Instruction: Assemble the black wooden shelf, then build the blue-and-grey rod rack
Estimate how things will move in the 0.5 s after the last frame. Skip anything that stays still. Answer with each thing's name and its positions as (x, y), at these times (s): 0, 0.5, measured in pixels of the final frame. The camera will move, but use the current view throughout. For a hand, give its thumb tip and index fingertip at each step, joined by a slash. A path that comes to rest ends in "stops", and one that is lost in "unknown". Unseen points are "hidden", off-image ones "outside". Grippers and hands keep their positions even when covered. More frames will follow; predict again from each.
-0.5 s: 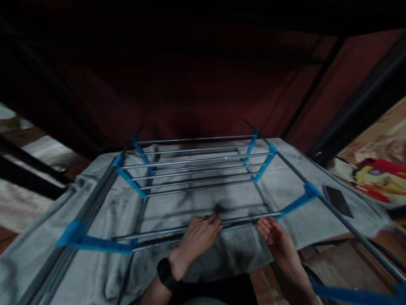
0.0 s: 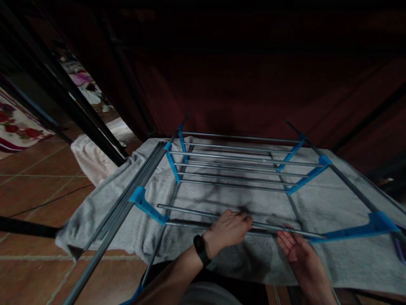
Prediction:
left hand: (248, 227)/(247, 228) (212, 219)/(212, 225)

